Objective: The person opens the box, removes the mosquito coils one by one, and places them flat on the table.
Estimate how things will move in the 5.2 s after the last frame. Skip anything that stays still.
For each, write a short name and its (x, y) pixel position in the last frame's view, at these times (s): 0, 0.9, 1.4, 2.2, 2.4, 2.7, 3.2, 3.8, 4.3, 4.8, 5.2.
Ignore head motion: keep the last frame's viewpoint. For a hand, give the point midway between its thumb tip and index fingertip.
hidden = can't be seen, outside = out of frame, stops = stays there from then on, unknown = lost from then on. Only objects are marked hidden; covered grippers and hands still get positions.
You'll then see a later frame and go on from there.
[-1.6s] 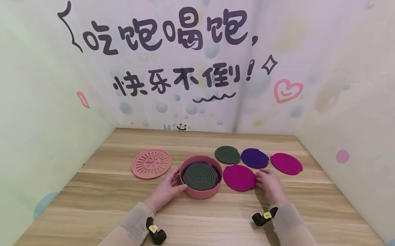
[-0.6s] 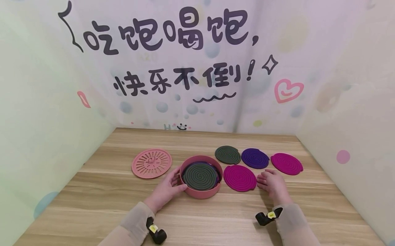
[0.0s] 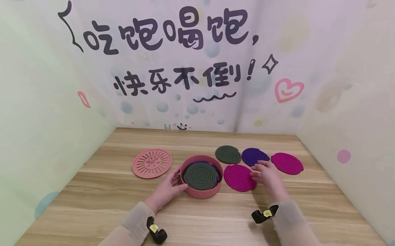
right hand: (256, 164) (217, 155) (210, 158) (209, 159) (209, 159) (209, 157) (208, 159) (206, 162) stops

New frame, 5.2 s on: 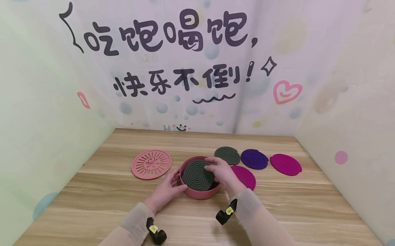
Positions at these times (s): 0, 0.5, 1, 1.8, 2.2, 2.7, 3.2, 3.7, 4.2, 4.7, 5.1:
dark green mosquito coil: (199, 176) (199, 175) (199, 175) (201, 169) (207, 167) (220, 165) (230, 166) (241, 168) (252, 170) (261, 174) (267, 176)
right hand: (204, 163) (204, 164) (206, 164) (211, 159) (217, 159) (229, 158) (238, 159) (250, 161) (261, 164) (268, 167) (275, 171)

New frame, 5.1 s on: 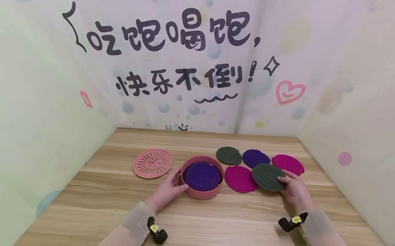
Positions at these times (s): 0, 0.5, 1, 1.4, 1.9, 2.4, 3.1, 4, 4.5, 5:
dark green mosquito coil: (269, 177) (274, 180) (275, 183) stops
right hand: (277, 172) (281, 174) (283, 177) (284, 179) (285, 179) (287, 180) (290, 180) (291, 178) (274, 162) (239, 153)

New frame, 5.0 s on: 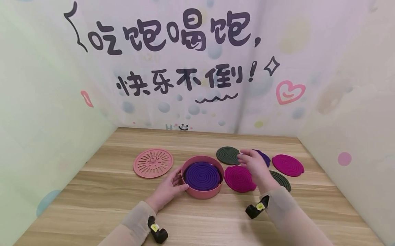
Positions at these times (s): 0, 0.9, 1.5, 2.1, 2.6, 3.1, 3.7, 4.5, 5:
right hand: (239, 153) (210, 158) (207, 160) (207, 160) (208, 159) (209, 160) stops

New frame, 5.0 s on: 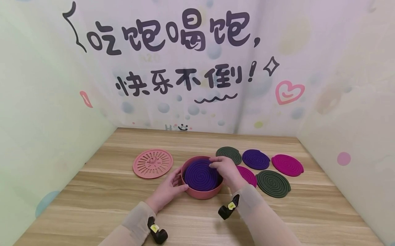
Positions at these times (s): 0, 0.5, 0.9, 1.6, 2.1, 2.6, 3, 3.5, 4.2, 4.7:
dark purple mosquito coil: (202, 175) (202, 175) (202, 174) (201, 175) (201, 174) (203, 172) (207, 166) (221, 164) (247, 166) (261, 169)
right hand: (209, 163) (208, 163) (208, 163) (207, 164) (208, 164) (211, 162) (217, 158) (232, 157) (257, 161) (271, 165)

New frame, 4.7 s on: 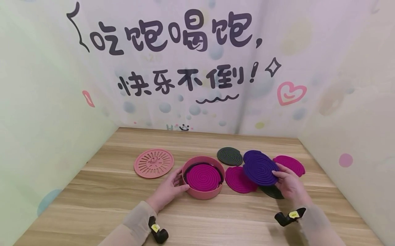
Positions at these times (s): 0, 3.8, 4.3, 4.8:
dark purple mosquito coil: (262, 170) hidden (311, 190) (311, 190)

